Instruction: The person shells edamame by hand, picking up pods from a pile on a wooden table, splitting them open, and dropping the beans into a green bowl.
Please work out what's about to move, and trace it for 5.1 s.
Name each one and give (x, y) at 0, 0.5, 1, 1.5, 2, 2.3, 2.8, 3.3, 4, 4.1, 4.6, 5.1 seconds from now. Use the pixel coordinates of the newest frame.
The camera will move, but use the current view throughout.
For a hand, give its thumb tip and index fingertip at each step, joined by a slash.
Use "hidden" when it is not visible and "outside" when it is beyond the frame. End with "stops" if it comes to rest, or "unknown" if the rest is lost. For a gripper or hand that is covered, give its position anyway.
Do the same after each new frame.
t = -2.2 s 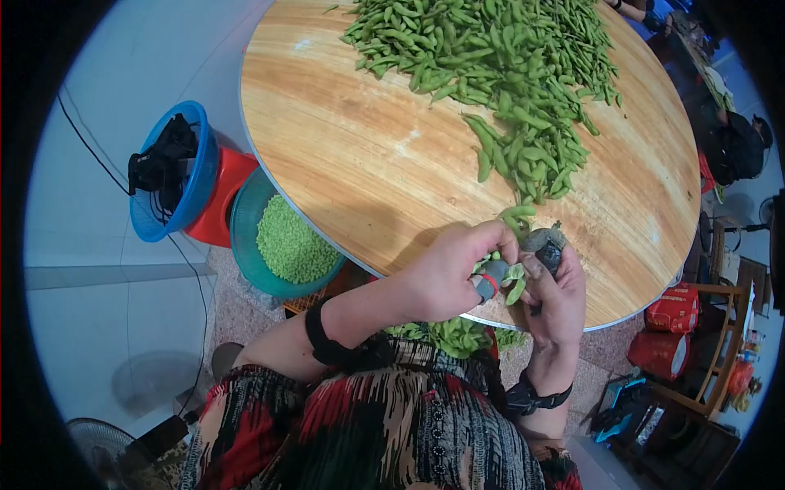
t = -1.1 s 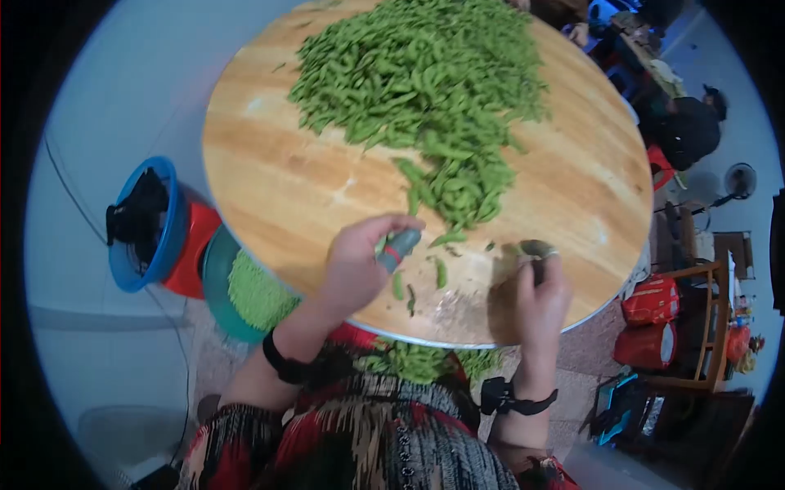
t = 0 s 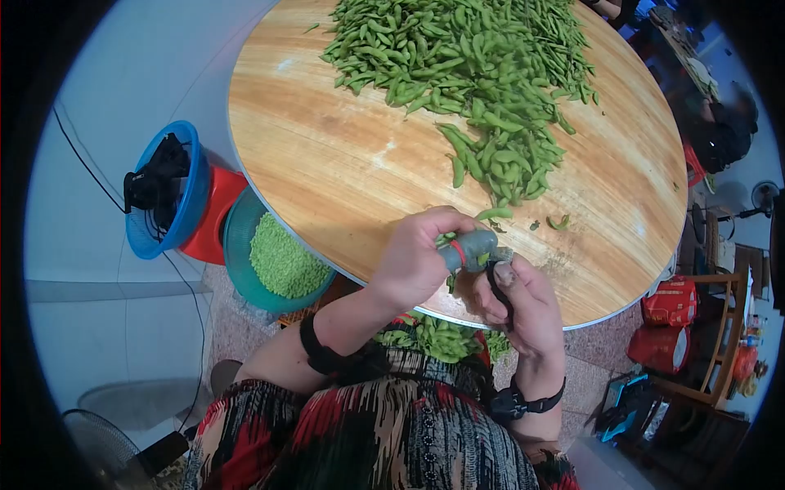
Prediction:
green edamame pod: (483, 258) (498, 276) hidden hidden hidden hidden hidden hidden hidden hidden hidden hidden
green edamame pod: (494, 214) (494, 214) (483, 247) (487, 250) (481, 245) hidden hidden hidden hidden hidden hidden hidden
curved edamame pod: (558, 223) (558, 223) (558, 223) (558, 223) (558, 223) (558, 223) (542, 295) (504, 257) (497, 243) (499, 248) (507, 322) hidden
handful of shelled beans: (445, 240) (461, 255) hidden hidden hidden hidden hidden hidden hidden hidden hidden hidden
left hand: (480, 243)/(482, 239) (492, 275)/(496, 249) (433, 235)/(449, 219) (473, 310)/(504, 292) (228, 201)/(229, 189) (281, 229)/(281, 198) (526, 304)/(538, 290) (506, 255)/(502, 255) (506, 265)/(497, 258) (507, 256)/(500, 244) (486, 320)/(528, 309) (510, 266)/(528, 247)
right hand: (502, 265)/(482, 280) (502, 269)/(490, 273) (504, 258)/(508, 240) (504, 280)/(506, 266) (504, 255)/(510, 240) (576, 227)/(581, 221) (554, 311)/(534, 292) (535, 282)/(511, 300) (508, 265)/(493, 267) (515, 255)/(501, 261) (545, 207)/(556, 209) (540, 257)/(541, 257)

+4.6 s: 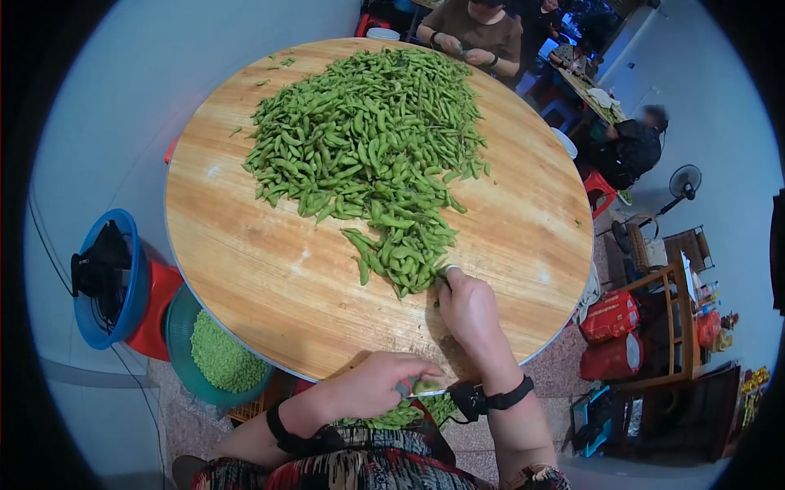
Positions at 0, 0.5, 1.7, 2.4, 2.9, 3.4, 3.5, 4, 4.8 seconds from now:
green edamame pod: (440, 268) hidden (410, 355) (400, 330) hidden hidden hidden hidden hidden
green edamame pod: hidden hidden hidden hidden (422, 297) (422, 297) (422, 297) (421, 297) (404, 341)
left hand: (406, 388)/(439, 373) (413, 343)/(425, 326) (408, 345)/(409, 345) (397, 344)/(408, 322) (417, 367)/(422, 318) (418, 364)/(428, 350) (414, 356)/(422, 344) (395, 336)/(398, 323) (402, 334)/(398, 332)
right hand: (443, 286)/(453, 285) (438, 331)/(440, 330) (413, 356)/(405, 359) (425, 345)/(422, 349) (426, 351)/(424, 334) (432, 338)/(429, 332) (431, 333)/(428, 327) (426, 312)/(440, 301) (425, 352)/(415, 368)

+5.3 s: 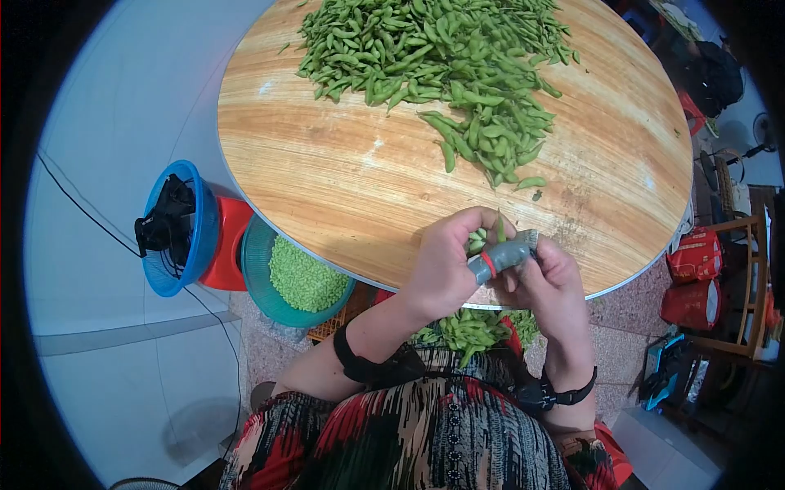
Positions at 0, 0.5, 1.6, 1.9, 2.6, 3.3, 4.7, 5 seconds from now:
green edamame pod: (531, 183) (531, 183) (515, 254) (500, 240) (500, 228) hidden hidden hidden
green edamame pod: hidden hidden hidden hidden hidden hidden (523, 239) (502, 224)
handful of shelled beans: (476, 240) (490, 246) (470, 229) (464, 224) (478, 236) (498, 241) (489, 248) (465, 222)
left hand: (514, 254)/(513, 238) (503, 253)/(513, 211) (503, 235)/(516, 232) (505, 219)/(501, 222) (511, 247)/(508, 237) (502, 251)/(518, 204) (516, 257)/(528, 222) (501, 224)/(498, 228)
right hand: (518, 250)/(506, 257) (522, 237)/(525, 216) (531, 254)/(517, 259) (527, 250)/(508, 273) (520, 251)/(508, 251) (525, 229)/(529, 207) (537, 229)/(527, 240) (534, 230)/(516, 251)

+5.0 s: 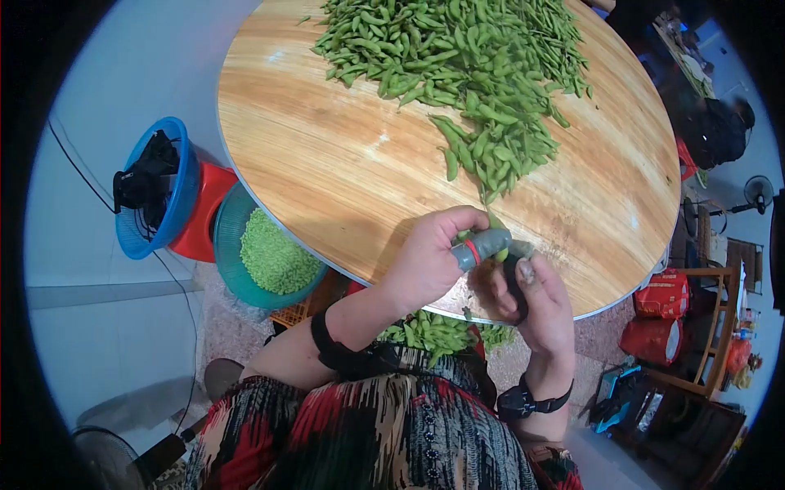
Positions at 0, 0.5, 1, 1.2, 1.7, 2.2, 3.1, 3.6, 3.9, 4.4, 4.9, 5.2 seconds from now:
green edamame pod: (499, 243) (498, 239) (508, 254) (510, 203) hidden hidden hidden hidden hidden hidden hidden hidden
green edamame pod: hidden hidden hidden hidden (416, 137) (499, 266) (490, 271) (483, 271) (480, 271) hidden hidden hidden
green edamame pod: hidden hidden hidden hidden hidden hidden hidden hidden (512, 185) (503, 213) (490, 250) (485, 252)
handful of shelled beans: (464, 234) (465, 239) (476, 223) (480, 217) (466, 231) (450, 248) (446, 238) (443, 233) (451, 236) (463, 242) (454, 230) (455, 233)
left hand: (499, 243)/(494, 246) (490, 243)/(483, 241) (510, 252)/(503, 257) (516, 229)/(507, 213) (416, 160)/(426, 156) (490, 264)/(506, 234) (494, 258)/(493, 256) (478, 246)/(476, 237) (472, 266)/(488, 256) (493, 263)/(506, 239) (495, 237)/(501, 234) (489, 240)/(492, 235)
right hand: (529, 254)/(507, 270) (518, 261)/(502, 269) (522, 265)/(506, 271) (528, 227)/(519, 224) (456, 255)/(474, 244) (508, 249)/(493, 254) (503, 264)/(482, 265) (498, 249)/(482, 251) (516, 200)/(529, 202) (513, 259)/(507, 257) (510, 263)/(493, 274) (506, 265)/(492, 280)

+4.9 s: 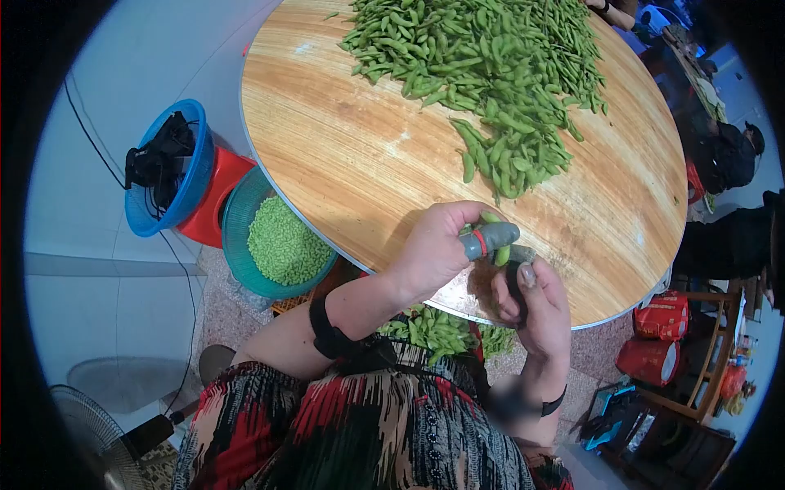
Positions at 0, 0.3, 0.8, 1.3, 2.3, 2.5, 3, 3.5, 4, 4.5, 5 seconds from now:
green edamame pod: (502, 251) (497, 252) (504, 258) (514, 228) (514, 227) (511, 264) hidden hidden hidden hidden hidden
green edamame pod: hidden hidden hidden hidden hidden hidden (463, 226) (463, 226) (458, 253) (495, 256) (505, 235)
handful of shelled beans: (469, 229) (469, 232) (479, 229) (489, 226) (493, 231) (491, 247) (483, 286) (263, 226) hidden hidden hidden
left hand: (508, 239)/(513, 236) (501, 241)/(505, 236) (509, 237)/(512, 254) (521, 234)/(531, 209) (525, 250)/(538, 227) (513, 248)/(516, 240) (505, 270)/(521, 259) (270, 199)/(278, 180) (422, 285)/(435, 265) (484, 245)/(483, 237) (507, 250)/(500, 238)
right hand: (521, 264)/(503, 274) (516, 267)/(502, 281) (515, 268)/(501, 276) (531, 244)/(515, 251) (544, 226)/(543, 219) (540, 232)/(542, 226) (534, 254)/(542, 245) (491, 264)/(491, 246) (445, 269)/(445, 265) (519, 272)/(493, 278) (528, 264)/(507, 262)

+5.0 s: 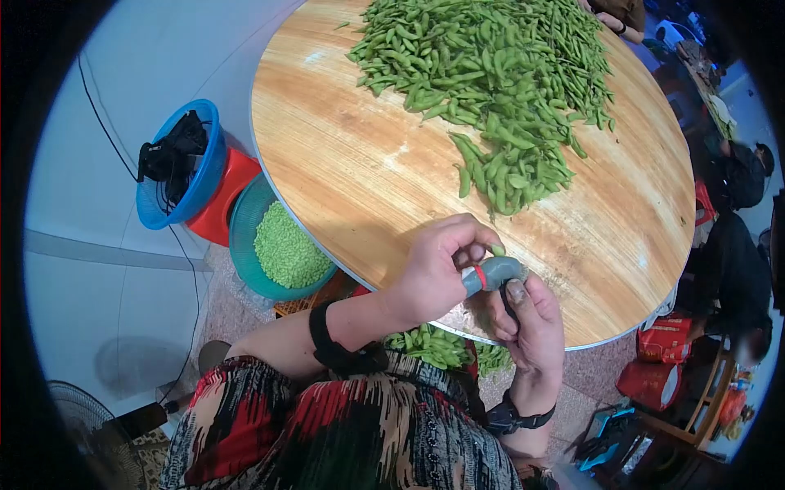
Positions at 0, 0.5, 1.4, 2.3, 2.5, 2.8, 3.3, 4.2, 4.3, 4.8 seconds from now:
green edamame pod: (497, 251) (494, 263) (488, 296) hidden hidden hidden hidden hidden hidden hidden
green edamame pod: hidden hidden hidden hidden hidden (530, 227) (534, 263) (517, 282) (514, 279) (511, 262)
left hand: (495, 266)/(488, 254) (510, 290)/(506, 278) (492, 284)/(494, 278) (502, 263)/(504, 251) (481, 243)/(493, 236) (481, 283)/(501, 269) (517, 273)/(528, 251) (520, 261)/(528, 270) (520, 269)/(522, 273) (507, 271)/(510, 250)
right hand: (516, 282)/(495, 279) (511, 281)/(502, 274) (508, 297)/(490, 299) (522, 265)/(510, 271) (542, 201)/(548, 205) (529, 240)/(542, 242) (542, 267)/(524, 271) (529, 286)/(515, 282) (522, 286)/(509, 277) (506, 287)/(500, 291)

